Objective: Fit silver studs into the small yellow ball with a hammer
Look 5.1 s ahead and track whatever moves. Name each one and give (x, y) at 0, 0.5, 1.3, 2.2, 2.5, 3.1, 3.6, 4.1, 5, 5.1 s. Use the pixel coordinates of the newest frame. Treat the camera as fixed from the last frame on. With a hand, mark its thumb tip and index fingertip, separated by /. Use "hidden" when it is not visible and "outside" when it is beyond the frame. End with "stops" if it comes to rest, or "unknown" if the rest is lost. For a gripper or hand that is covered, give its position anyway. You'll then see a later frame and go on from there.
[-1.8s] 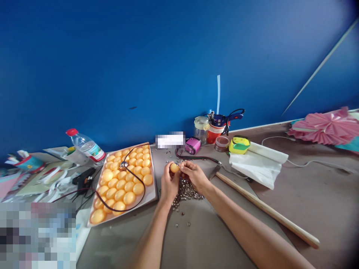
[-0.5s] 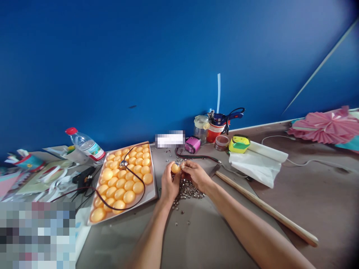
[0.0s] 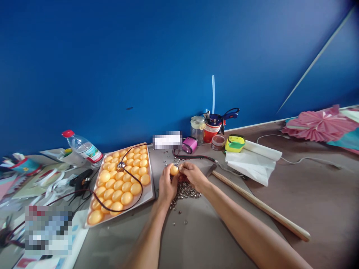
small yellow ball: (174, 170) (169, 166) (168, 166) (168, 166) (169, 167) (169, 168) (168, 167) (171, 168) stops
left hand: (177, 173)/(174, 164) (173, 168)/(166, 161) (172, 167)/(167, 161) (171, 169)/(167, 161) (171, 169)/(169, 160) (174, 168)/(170, 163) (172, 169)/(168, 162) (177, 169)/(171, 162) stops

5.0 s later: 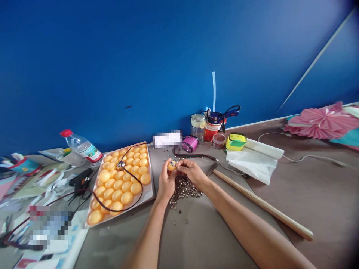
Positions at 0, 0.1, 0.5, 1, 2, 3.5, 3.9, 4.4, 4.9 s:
small yellow ball: (172, 166) (172, 166) (172, 166) (173, 167) (172, 166) (179, 173) (179, 177) (180, 180) (174, 173)
left hand: (176, 168)/(171, 160) (176, 168)/(171, 160) (176, 168)/(172, 160) (176, 170)/(172, 161) (177, 169)/(171, 162) (182, 179)/(176, 166) (185, 184)/(177, 171) (188, 187)/(178, 175) (179, 177)/(173, 168)
right hand: (177, 168)/(178, 168) (177, 167)/(178, 168) (177, 168)/(178, 169) (178, 169)/(178, 169) (194, 154)/(192, 158) (202, 149)/(199, 153) (204, 150)/(201, 155) (203, 152)/(200, 158) (202, 153)/(199, 158)

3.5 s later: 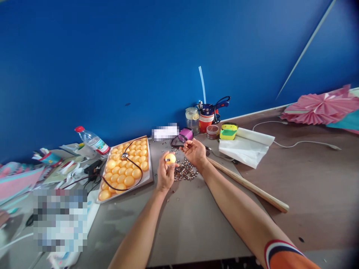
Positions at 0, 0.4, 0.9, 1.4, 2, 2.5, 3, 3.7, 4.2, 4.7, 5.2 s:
small yellow ball: (171, 158) (171, 162) (171, 164) (168, 160) (162, 159) (163, 159) (164, 160) (163, 160) (161, 160) (163, 160) (155, 158)
wooden-handled hammer: (245, 182) (245, 182) (245, 182) (245, 182) (245, 182) (245, 182) (245, 182) (245, 182) (245, 182) (246, 182) (208, 185)
left hand: (173, 163)/(169, 153) (175, 167)/(169, 157) (178, 169)/(170, 160) (172, 163)/(166, 155) (166, 161)/(161, 154) (166, 161)/(162, 155) (167, 161)/(165, 157) (166, 161)/(163, 157) (164, 162)/(159, 155) (166, 160)/(163, 157) (158, 157)/(156, 153)
right hand: (193, 139)/(190, 142) (195, 139)/(192, 143) (194, 141)/(190, 146) (193, 142)/(190, 146) (191, 145)/(187, 148) (198, 156)/(196, 159) (200, 167)/(203, 171) (201, 167)/(203, 170) (208, 169)/(207, 162) (214, 166)/(216, 165) (195, 152)/(194, 157)

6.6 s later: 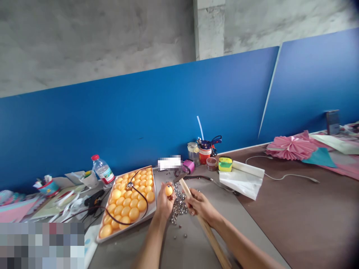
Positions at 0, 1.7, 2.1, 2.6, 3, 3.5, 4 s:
wooden-handled hammer: (202, 220) (202, 225) (203, 222) (205, 219) (200, 228) (203, 228) (205, 226)
right hand: (186, 198)/(186, 197) (183, 202)/(184, 199) (185, 198)/(186, 196) (188, 193)/(187, 191) (182, 206)/(183, 204) (183, 202)/(185, 201) (185, 201)/(184, 198)

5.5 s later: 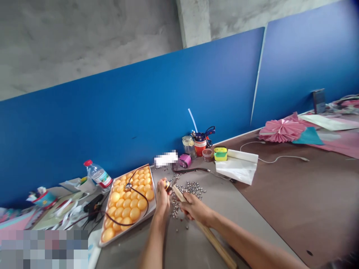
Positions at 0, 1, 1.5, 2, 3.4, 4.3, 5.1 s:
wooden-handled hammer: (201, 223) (216, 196) (213, 193) stops
right hand: (181, 204)/(181, 201) (208, 180)/(206, 172) (191, 194)/(186, 195) (186, 205)/(180, 203) (187, 198)/(188, 183) (190, 190)/(187, 193) (187, 186)/(189, 187)

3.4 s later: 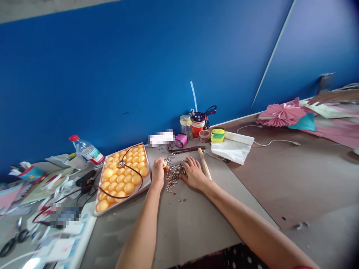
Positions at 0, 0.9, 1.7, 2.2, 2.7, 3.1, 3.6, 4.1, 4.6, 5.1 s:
small yellow ball: (164, 164) (164, 164) (163, 164) (162, 164) (163, 166) (169, 170) (168, 166) (167, 168) (172, 169) (172, 170)
left hand: (162, 158)/(164, 159) (162, 158)/(163, 159) (163, 159)/(162, 159) (163, 160)/(161, 159) (161, 161)/(162, 161) (163, 165)/(168, 164) (168, 168)/(168, 163) (169, 168)/(166, 163) (172, 170)/(169, 166) (174, 171)/(170, 167)
right hand: (181, 175)/(182, 162) (184, 168)/(181, 170) (182, 165)/(184, 165) (186, 159)/(187, 161) (189, 158)/(191, 158) (181, 168)/(184, 168) (180, 171)/(181, 172) stops

